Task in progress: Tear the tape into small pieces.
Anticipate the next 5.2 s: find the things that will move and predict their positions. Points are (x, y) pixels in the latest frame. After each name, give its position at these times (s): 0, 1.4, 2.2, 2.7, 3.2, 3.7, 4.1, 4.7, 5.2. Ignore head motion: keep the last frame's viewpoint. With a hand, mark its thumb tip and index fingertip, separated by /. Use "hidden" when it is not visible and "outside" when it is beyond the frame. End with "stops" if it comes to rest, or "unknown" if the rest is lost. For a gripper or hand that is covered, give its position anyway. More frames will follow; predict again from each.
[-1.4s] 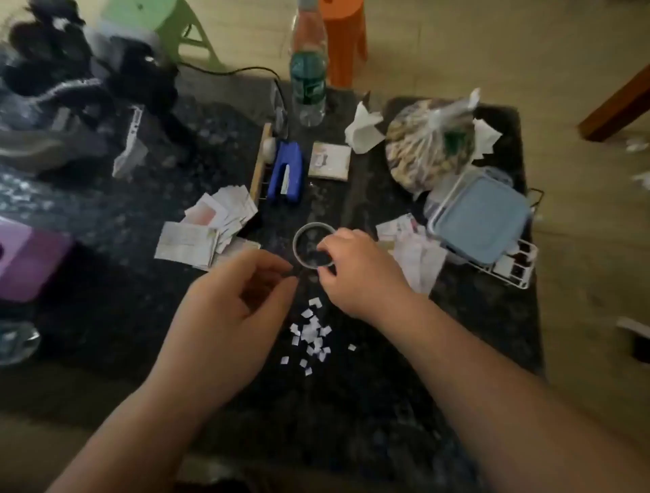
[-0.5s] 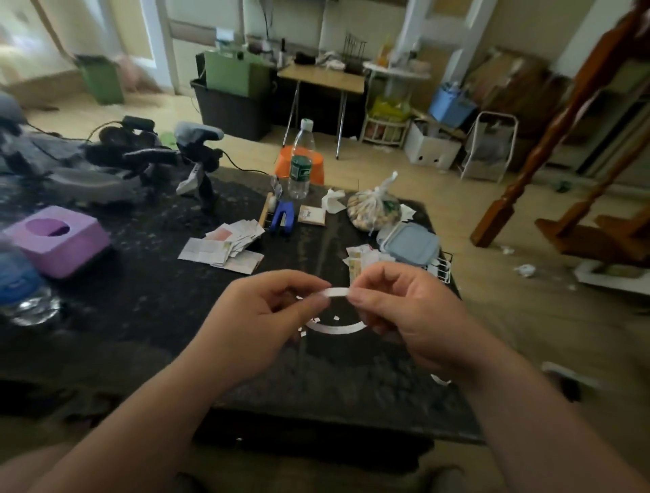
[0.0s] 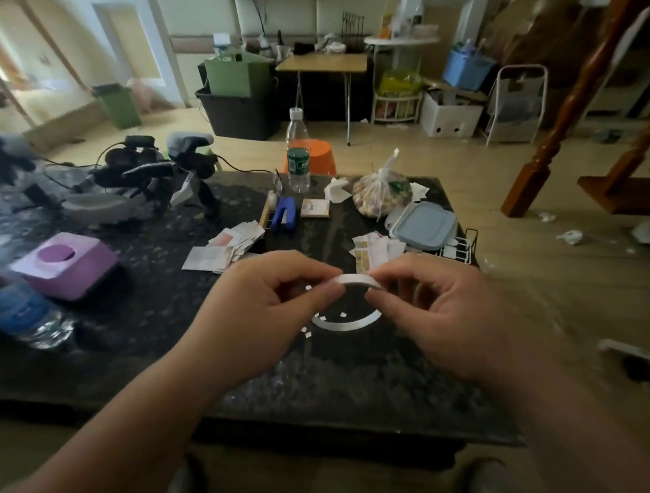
white tape roll: (345, 302) (336, 316) (329, 328) (333, 328) (326, 301) stops
left hand: (338, 289)/(345, 279) (341, 297)/(336, 291) (323, 302)/(334, 287) (320, 303)/(325, 296) (320, 296)/(327, 284) (319, 292)/(326, 282) (320, 287)/(326, 269) (320, 276)/(332, 275) (323, 274)/(331, 272)
right hand: (368, 295)/(360, 285) (350, 301)/(341, 286) (343, 311)/(333, 298) (340, 307)/(332, 303) (334, 296)/(339, 264) (322, 298)/(317, 278) (327, 287)/(318, 289) (324, 279)/(320, 259) (323, 280)/(312, 285)

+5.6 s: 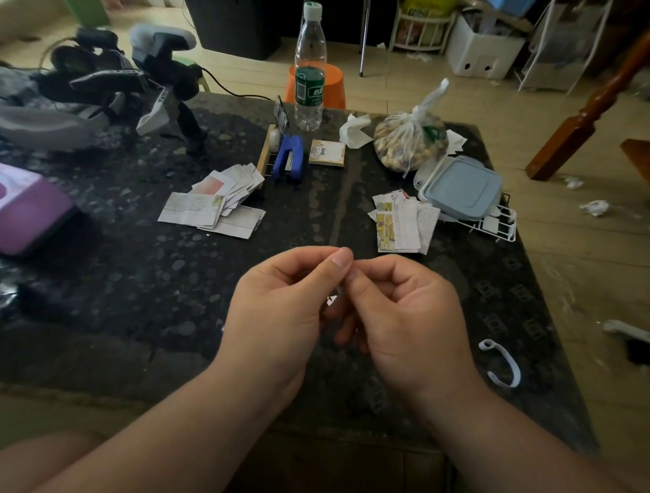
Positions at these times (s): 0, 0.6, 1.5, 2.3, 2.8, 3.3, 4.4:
white tape roll: (353, 308) (374, 260) hidden hidden hidden hidden hidden
small piece of white tape: hidden hidden (356, 290) (351, 281) (348, 281) (337, 290) (345, 279)
left hand: (353, 255)/(358, 260) (231, 191)/(233, 197) (360, 297)/(369, 296) (324, 302)/(364, 283) (318, 312)/(353, 276) (348, 304)/(348, 315) (306, 312)/(356, 279)
right hand: (343, 266)/(337, 280) (354, 279)/(339, 242) (359, 296)/(368, 318) (352, 282)/(339, 303) (347, 287)/(336, 298) (342, 293)/(335, 303) (355, 291)/(342, 307)

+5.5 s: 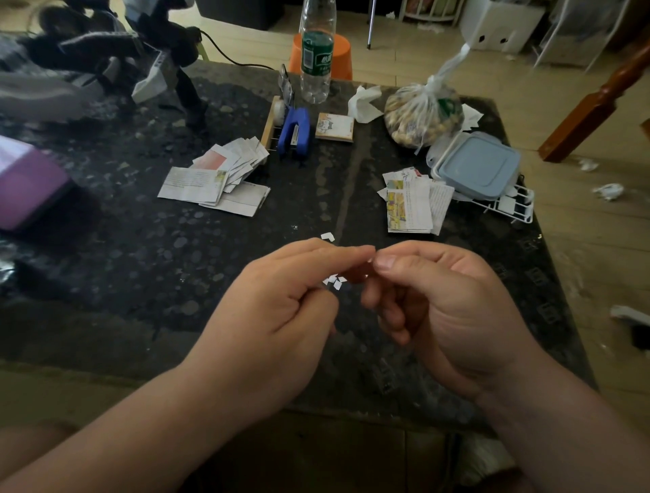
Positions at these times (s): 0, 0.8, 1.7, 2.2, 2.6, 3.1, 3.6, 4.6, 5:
small piece of white tape: (372, 258) (385, 255) (354, 267) (354, 298) (355, 290) (366, 278) stops
left hand: (314, 290)/(376, 247) (338, 303)/(390, 252) (364, 262)/(366, 285) (357, 311)/(357, 323) (353, 301)/(370, 300) (337, 306)/(385, 297) (319, 308)/(386, 291) (328, 327)/(389, 281) (335, 340)/(393, 274)
right hand: (376, 262)/(356, 277) (392, 268)/(386, 280) (360, 279)/(351, 280) (347, 309)/(346, 310) (364, 296)/(350, 291) (364, 291)/(352, 281) (359, 283)/(366, 292) (367, 287)/(368, 300) (370, 278)/(367, 299)

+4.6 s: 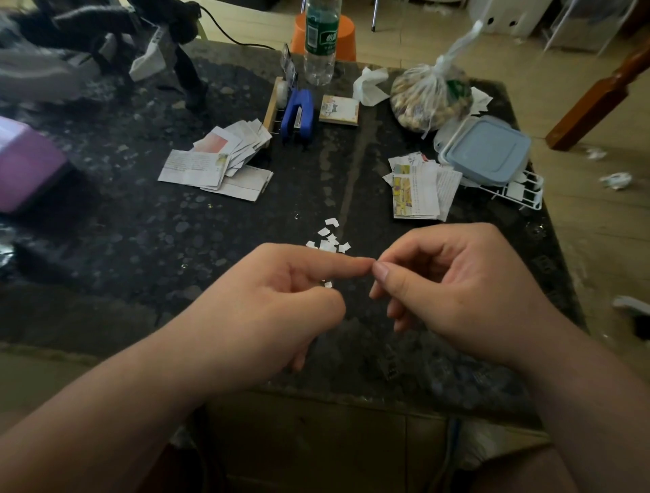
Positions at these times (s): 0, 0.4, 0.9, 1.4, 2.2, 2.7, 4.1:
small piece of white tape: (375, 264) (378, 261) (376, 261) (390, 251) (384, 242) hidden hidden
left hand: (337, 310)/(400, 264) (343, 324)/(404, 257) (343, 322)/(397, 248) (351, 311)/(408, 261) (354, 301)/(398, 228) (349, 300)/(398, 230) (324, 305)/(409, 306)
right hand: (376, 270)/(376, 284) (379, 261)/(375, 283) (375, 265)/(370, 279) (394, 255)/(390, 269) (390, 231)/(381, 250) (388, 225)/(390, 242) (366, 270)/(370, 279)

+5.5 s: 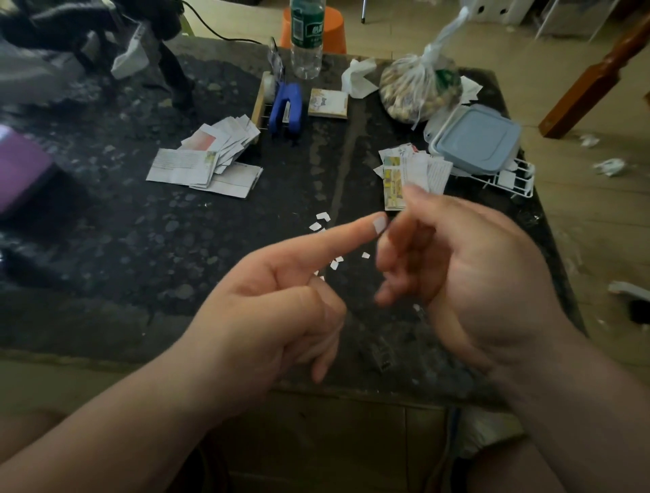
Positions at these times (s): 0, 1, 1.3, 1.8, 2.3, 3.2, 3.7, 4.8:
small piece of white tape: (380, 224) (386, 236) (383, 238) (386, 235) (351, 264) (343, 249) (365, 244) (362, 248)
left hand: (333, 326)/(400, 252) (323, 323)/(403, 222) (322, 322)/(399, 216) (330, 320)/(401, 236) (348, 274)/(366, 280) (320, 267)/(363, 253) (326, 277)/(363, 239) (335, 286)/(386, 235)
right hand: (399, 187)/(383, 241) (397, 249)/(365, 263) (387, 248)/(361, 262) (396, 248)/(368, 265) (361, 269)/(343, 272) (372, 245)/(351, 249) (366, 252)/(356, 273) (350, 260)/(356, 270)

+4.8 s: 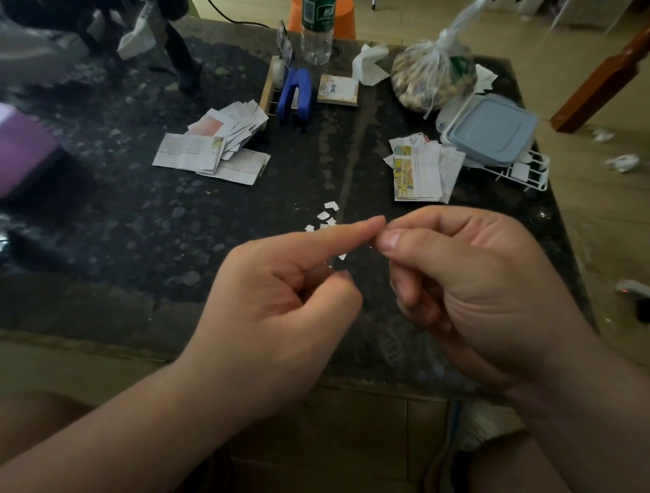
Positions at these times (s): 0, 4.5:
small piece of white tape: (380, 234) (383, 260)
left hand: (351, 273)/(406, 221) (348, 255)/(338, 302)
right hand: (367, 247)/(372, 257) (376, 263)/(379, 275)

